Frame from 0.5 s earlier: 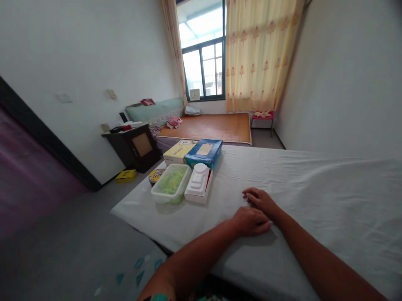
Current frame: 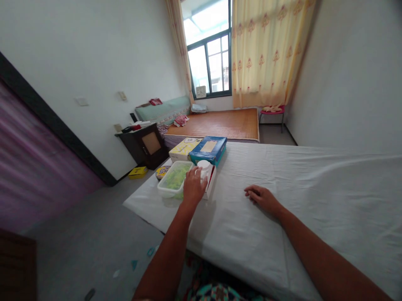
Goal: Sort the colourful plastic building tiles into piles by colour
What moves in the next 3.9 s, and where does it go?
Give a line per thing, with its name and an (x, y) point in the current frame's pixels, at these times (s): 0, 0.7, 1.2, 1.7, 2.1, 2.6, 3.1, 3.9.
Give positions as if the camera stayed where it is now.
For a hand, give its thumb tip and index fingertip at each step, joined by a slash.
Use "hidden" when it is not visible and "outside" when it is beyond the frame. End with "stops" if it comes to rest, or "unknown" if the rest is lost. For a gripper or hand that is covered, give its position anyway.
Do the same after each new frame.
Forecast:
white moulded plastic insert: (204, 170) (215, 170) (230, 196) stops
small white phone box: (208, 183) (208, 183) (203, 180) (207, 176) (207, 178) (204, 178) (215, 148) (241, 150)
bunch of red tiles: (202, 170) (202, 170) (201, 177) (201, 173) (208, 177) (215, 181) stops
left hand: (206, 176)/(203, 168) (210, 181)/(207, 169) (209, 195)/(210, 192) (204, 183)/(203, 186) (194, 175)/(192, 180) (186, 184)/(187, 183) (201, 154)/(201, 156) (247, 172)/(244, 167)
right hand: (248, 192)/(245, 192) (250, 189)/(247, 187) (256, 185)/(253, 184) (256, 187)/(252, 185) (256, 187)/(252, 185) (255, 188)/(252, 186) (255, 187)/(250, 186) (254, 185)/(249, 184)

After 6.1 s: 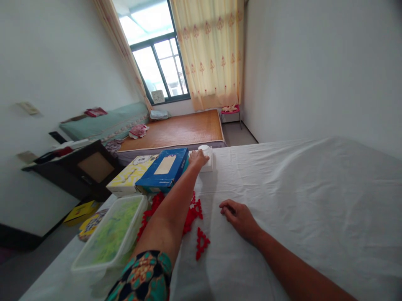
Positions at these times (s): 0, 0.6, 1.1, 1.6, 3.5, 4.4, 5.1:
clear plastic lid: (112, 232) (112, 232) (112, 232) (116, 234) (156, 179) stops
clear plastic container: (113, 242) (113, 242) (113, 242) (113, 242) (121, 240) (114, 216) (103, 206)
bunch of lime green tiles: (114, 234) (114, 234) (114, 234) (114, 234) (119, 235) (123, 235) (123, 264)
left hand: (208, 156)/(202, 153) (204, 168)/(202, 162) outside/(164, 290) (108, 276)/(117, 253) (92, 256)/(92, 257) (103, 225)/(109, 214) (85, 228)/(94, 216)
right hand: (225, 209)/(220, 209) (225, 211)/(220, 208) (198, 256)/(189, 252) (196, 254)/(187, 253) (203, 250)/(195, 251) stops

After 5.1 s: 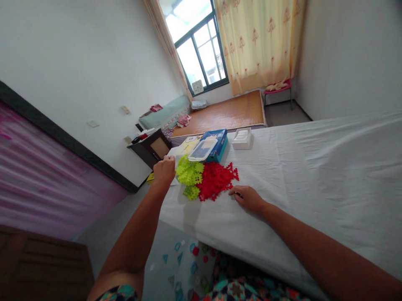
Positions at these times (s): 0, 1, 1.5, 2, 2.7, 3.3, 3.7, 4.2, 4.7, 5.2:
clear plastic lid: (203, 149) (203, 149) (203, 149) (203, 149) (203, 149) (206, 146) (213, 131) (263, 125) (259, 127) (255, 129)
clear plastic container: (177, 156) (173, 154) (217, 145) (237, 141) (259, 137) stops
left hand: (171, 166)/(173, 162) (165, 164)/(167, 161) (196, 154)/(195, 154) unknown

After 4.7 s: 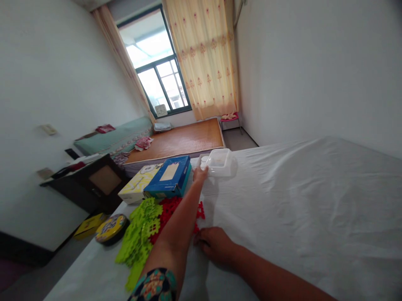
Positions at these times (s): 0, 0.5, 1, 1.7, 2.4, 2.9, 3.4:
blue shoebox lid: (169, 175) (169, 175) (169, 175) (156, 182) (105, 194) (77, 204) (63, 212)
teal shoebox: (176, 190) (176, 190) (176, 190) (176, 190) (176, 190) (173, 188) (165, 175)
right hand: (204, 248)/(193, 248) (203, 247)/(192, 248) (204, 247)/(193, 247) (207, 245)/(198, 248) (181, 182)/(185, 184) (181, 182)/(183, 180) (179, 183)/(181, 163)

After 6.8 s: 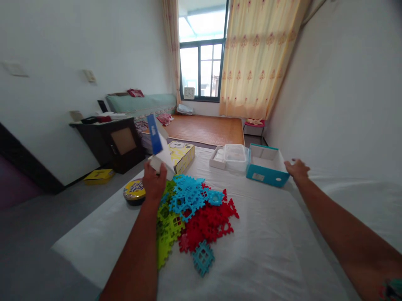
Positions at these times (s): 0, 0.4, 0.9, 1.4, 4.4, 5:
blue shoebox lid: (160, 145) (202, 163) (261, 147) hidden (281, 160) (281, 160)
yellow and white shoebox lid: (180, 154) (180, 154) (180, 154) (180, 154) (183, 147) (231, 180)
left hand: (164, 166)/(162, 162) (189, 181)/(193, 175) (183, 175)/(186, 170) (183, 176)/(186, 172) (170, 141)/(166, 138) (234, 232)/(235, 234)

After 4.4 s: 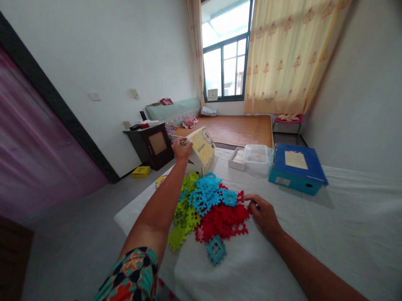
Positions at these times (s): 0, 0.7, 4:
yellow and white shoebox lid: (201, 147) (241, 179) (289, 203)
white cardboard shoebox: (199, 166) (199, 166) (198, 136)
left hand: (190, 142)/(186, 139) (244, 230)/(246, 233) (184, 155)/(180, 145)
right hand: (252, 205)/(244, 201) (271, 187)/(250, 183) (327, 225)/(328, 227)

